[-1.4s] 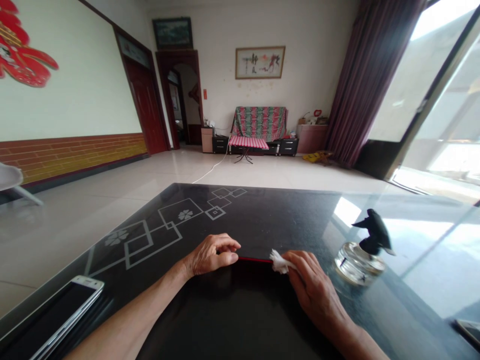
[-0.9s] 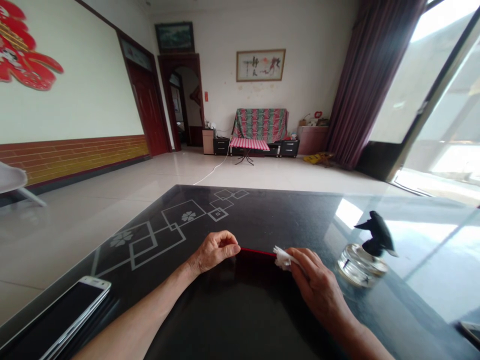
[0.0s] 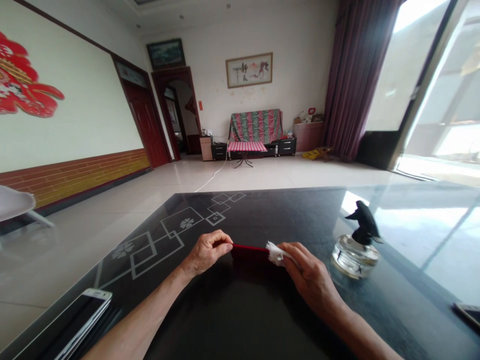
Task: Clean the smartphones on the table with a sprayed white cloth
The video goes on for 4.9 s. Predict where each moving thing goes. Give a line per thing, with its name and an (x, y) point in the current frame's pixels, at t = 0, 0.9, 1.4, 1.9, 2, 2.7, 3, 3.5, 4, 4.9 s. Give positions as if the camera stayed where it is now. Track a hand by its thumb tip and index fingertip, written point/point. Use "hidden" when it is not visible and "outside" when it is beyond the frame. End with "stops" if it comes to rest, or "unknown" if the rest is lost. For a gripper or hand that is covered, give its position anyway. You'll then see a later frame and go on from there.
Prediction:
red smartphone: (253, 259) (256, 255) (260, 258) (273, 256) (271, 256) (251, 256) (248, 257) (247, 255) (248, 253) (250, 258)
white cloth: (276, 254) (284, 249) (288, 248) (293, 233) (289, 228) (249, 225) (245, 225) (253, 227) (264, 231) (269, 243)
left hand: (232, 245)/(231, 247) (230, 243)/(229, 246) (230, 249)/(229, 251) (240, 258)/(240, 260) (241, 262)/(241, 263) (244, 236)/(243, 235) (243, 239)/(241, 237) (240, 240)/(238, 238) (237, 241)/(236, 241) (239, 251)/(243, 247)
right hand: (285, 256)/(276, 250) (290, 253)/(283, 243) (292, 248)/(284, 242) (297, 233)/(289, 227) (293, 228)/(284, 224) (256, 222)/(246, 221) (253, 224)/(242, 223) (258, 225)/(249, 222) (267, 228)/(260, 226) (281, 241)/(265, 238)

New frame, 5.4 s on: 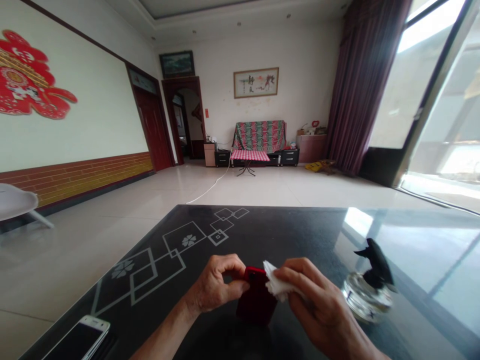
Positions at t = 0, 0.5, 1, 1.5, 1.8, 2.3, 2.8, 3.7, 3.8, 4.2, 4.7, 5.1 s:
red smartphone: (257, 296) (267, 298) (263, 296) (262, 295) (262, 295) (261, 293) (264, 292) (270, 299) stops
white cloth: (277, 282) (289, 276) (290, 279) (288, 279) (284, 279) (283, 276) (299, 289) (305, 312) (308, 319) (314, 329) (312, 310) (311, 310)
left hand: (246, 285)/(249, 283) (261, 290)/(258, 295) (255, 284)/(254, 287) (254, 279)/(255, 281) (256, 279)/(257, 281) (255, 277)/(255, 280) (253, 276)/(253, 279) (262, 283)/(262, 286) (263, 284)/(262, 287) (263, 286)/(262, 290) stops
right hand: (294, 288)/(275, 280) (297, 276)/(288, 271) (300, 276)/(292, 275) (295, 275)/(285, 271) (292, 279)/(282, 276) (295, 280)/(283, 274) (299, 266)/(293, 266) (292, 280)/(289, 295) (293, 283)/(288, 295) (296, 293)/(290, 299) (299, 280)/(294, 291) (295, 274)/(290, 284)

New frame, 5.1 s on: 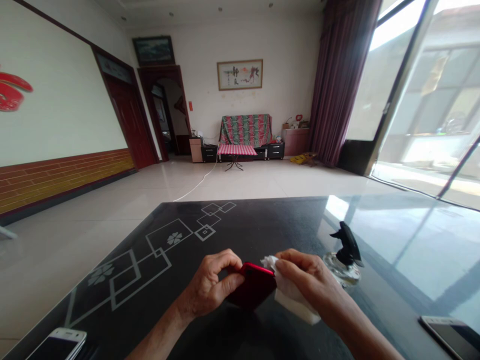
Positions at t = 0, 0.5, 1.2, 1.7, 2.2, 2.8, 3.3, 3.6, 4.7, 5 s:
red smartphone: (253, 287) (251, 286) (248, 284) (246, 282) (249, 283) (251, 279) (250, 286) (225, 339) (225, 328) (220, 316)
white cloth: (289, 291) (285, 298) (269, 266) (265, 258) (268, 259) (279, 263) (279, 265) (278, 291) (277, 326) (253, 301)
left hand: (243, 276)/(244, 278) (243, 274)/(244, 277) (241, 269)/(242, 271) (239, 265)/(238, 269) (245, 280)/(241, 277) (239, 280)/(235, 278) (238, 280)/(238, 280) (235, 284)/(237, 288) outside/(220, 332) (207, 337)/(213, 324)
right hand: (275, 259)/(271, 270) (268, 266)/(266, 277) (271, 261)/(264, 265) (271, 260)/(263, 255) (275, 258)/(266, 258) (278, 254)/(271, 255) (274, 254)/(271, 256) (270, 261)/(268, 261) (265, 291)/(259, 291) (252, 291)/(245, 288)

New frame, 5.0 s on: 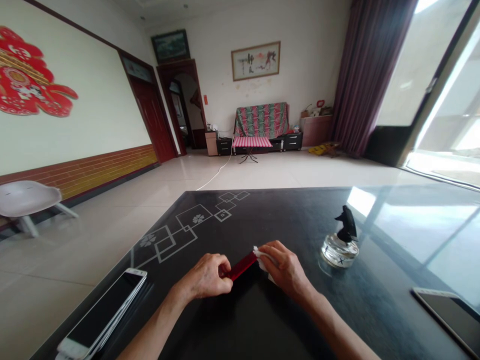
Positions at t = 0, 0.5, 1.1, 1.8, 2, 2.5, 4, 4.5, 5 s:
red smartphone: (237, 270) (233, 269) (230, 264) (229, 261) (228, 260) (239, 263) (236, 247) stops
white cloth: (263, 261) (249, 254) (245, 248) (244, 244) (244, 243) (259, 241) (245, 259) (249, 254) (259, 251)
left hand: (228, 281)/(232, 275) (224, 273)/(229, 274) (221, 266)/(226, 272) (219, 266)/(221, 272) (218, 264)/(217, 275) (225, 259)/(225, 266) (232, 256)/(229, 258) stops
right hand: (262, 254)/(256, 252) (252, 254)/(244, 249) (248, 246)/(239, 246) (246, 241)/(239, 242) (246, 240)/(239, 241) (260, 236)/(255, 237) (247, 262)/(241, 258) (250, 254)/(246, 254) (257, 248)/(255, 249)

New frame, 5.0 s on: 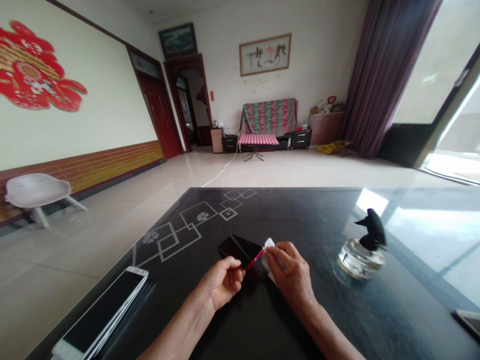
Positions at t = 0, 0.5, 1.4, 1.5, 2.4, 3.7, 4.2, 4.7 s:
red smartphone: (241, 252) (243, 255) (248, 262) (255, 268) (262, 286) (261, 285) stops
white cloth: (269, 256) (251, 268) (282, 260) (289, 262) (297, 258) (295, 249) (281, 268) (268, 284)
right hand: (267, 253)/(264, 253) (255, 272)/(247, 266) (281, 247)/(278, 247) (288, 244)/(285, 245) (300, 240)/(296, 236) (300, 244)/(297, 241) (276, 269)/(271, 272) (248, 280)/(244, 287)

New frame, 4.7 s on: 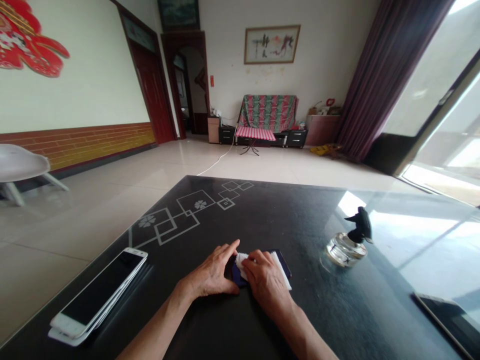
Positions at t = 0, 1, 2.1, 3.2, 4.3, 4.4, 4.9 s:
white cloth: (264, 268) (270, 270) (297, 269) (280, 264) (299, 263) (313, 262) (321, 265)
left hand: (236, 291)/(241, 241) (233, 289)/(241, 241) (234, 287)/(245, 243) (235, 287)/(244, 243) (237, 284)/(246, 243) (237, 282)/(245, 242) (244, 282)/(241, 242)
right hand: (246, 264)/(241, 271) (250, 270)/(246, 274) (282, 262)/(277, 265) (266, 260)/(258, 257) (285, 256)/(277, 253) (295, 254)/(286, 248) (289, 254)/(282, 250)

